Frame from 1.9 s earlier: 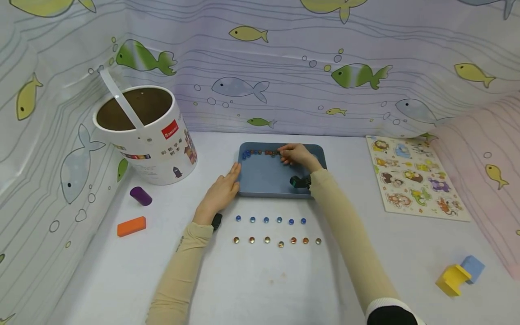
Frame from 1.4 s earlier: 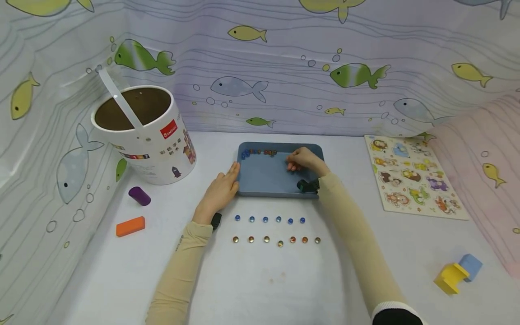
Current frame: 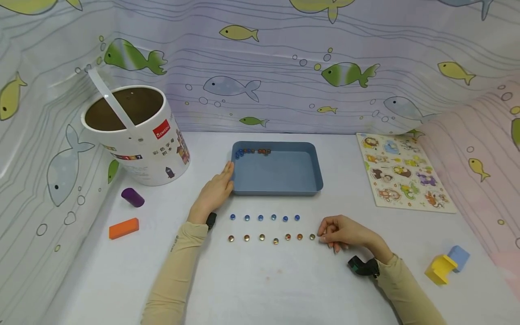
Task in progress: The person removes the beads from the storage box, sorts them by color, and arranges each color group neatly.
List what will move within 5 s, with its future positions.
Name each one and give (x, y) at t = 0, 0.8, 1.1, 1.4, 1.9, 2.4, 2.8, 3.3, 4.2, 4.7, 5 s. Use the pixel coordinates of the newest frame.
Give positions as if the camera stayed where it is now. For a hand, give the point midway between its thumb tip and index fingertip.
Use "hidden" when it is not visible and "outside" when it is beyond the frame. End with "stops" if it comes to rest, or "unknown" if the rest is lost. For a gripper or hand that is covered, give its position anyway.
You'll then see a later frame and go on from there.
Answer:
amber glass bead: (269, 151) (269, 151) (269, 151) (269, 151) (269, 151) (267, 154) (277, 152) (301, 162) (338, 225) (332, 237) (335, 236)
right hand: (316, 240) (309, 207) (293, 174) (276, 156) (263, 148) (261, 157) (272, 154) (297, 164) (335, 229) (328, 238) (328, 229)

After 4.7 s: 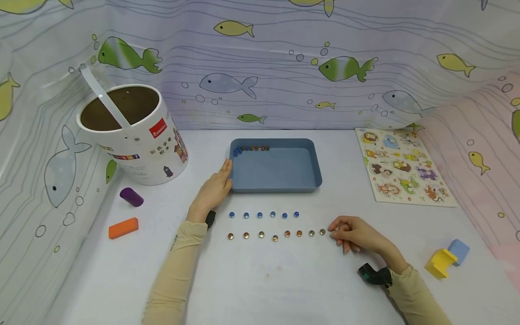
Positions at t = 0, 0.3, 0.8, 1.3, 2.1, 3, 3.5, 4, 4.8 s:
amber glass bead: (267, 148) (267, 148) (267, 148) (267, 148) (268, 150) (308, 149) (336, 189) (344, 227) (346, 233)
right hand: (327, 235) (327, 226) (296, 166) (265, 142) (263, 150) (304, 151) (332, 190) (342, 229) (345, 216)

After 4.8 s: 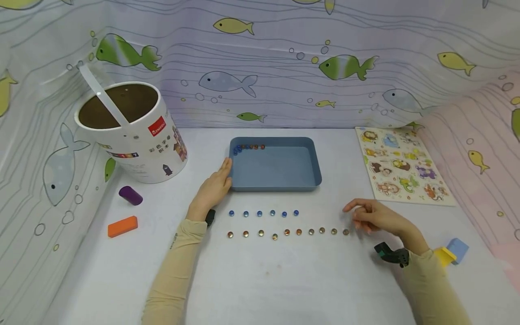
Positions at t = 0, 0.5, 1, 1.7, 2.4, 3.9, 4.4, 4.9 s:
reddish amber glass bead: (262, 146) (262, 146) (262, 146) (262, 146) (269, 154) (356, 227) (355, 231) (357, 232)
right hand: (344, 215) (301, 156) (261, 141) (257, 146) (263, 153) (352, 229) (351, 231) (338, 193)

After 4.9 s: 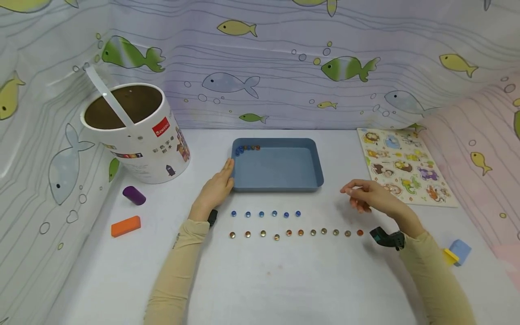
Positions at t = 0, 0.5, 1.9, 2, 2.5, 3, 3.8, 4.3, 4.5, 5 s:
reddish amber glass bead: (258, 147) (258, 147) (258, 149) (261, 153) (277, 140) (333, 165) (366, 228) (368, 232) (369, 233) (372, 235)
right hand: (340, 193) (286, 157) (255, 151) (256, 153) (272, 141) (329, 165) (363, 229) (364, 233) (366, 231) (345, 184)

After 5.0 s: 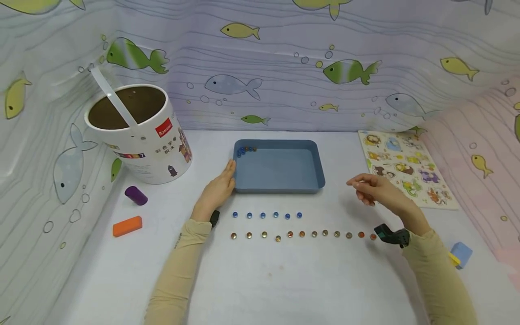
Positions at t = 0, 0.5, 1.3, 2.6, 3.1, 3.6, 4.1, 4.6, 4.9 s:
amber glass bead: (254, 149) (254, 149) (253, 149) (331, 154) (379, 188) (383, 231) (386, 237) stops
right hand: (346, 185) (279, 156) (249, 148) (326, 152) (375, 187) (381, 232) (381, 239) (381, 198) (338, 165)

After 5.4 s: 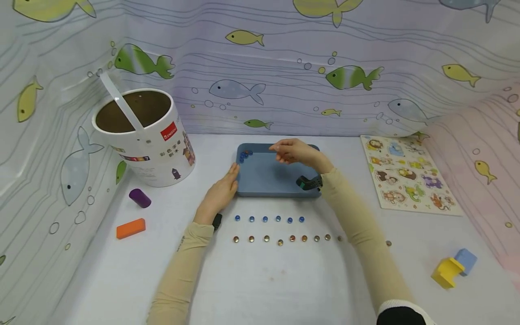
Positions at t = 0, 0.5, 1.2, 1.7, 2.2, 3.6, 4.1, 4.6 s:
reddish amber glass bead: (250, 153) (250, 153) (247, 156) (260, 149) (315, 147) (402, 238) (407, 241) hidden
right hand: (269, 149) (247, 151) (239, 156) (256, 149) (310, 148) (398, 240) (404, 222) (326, 171)

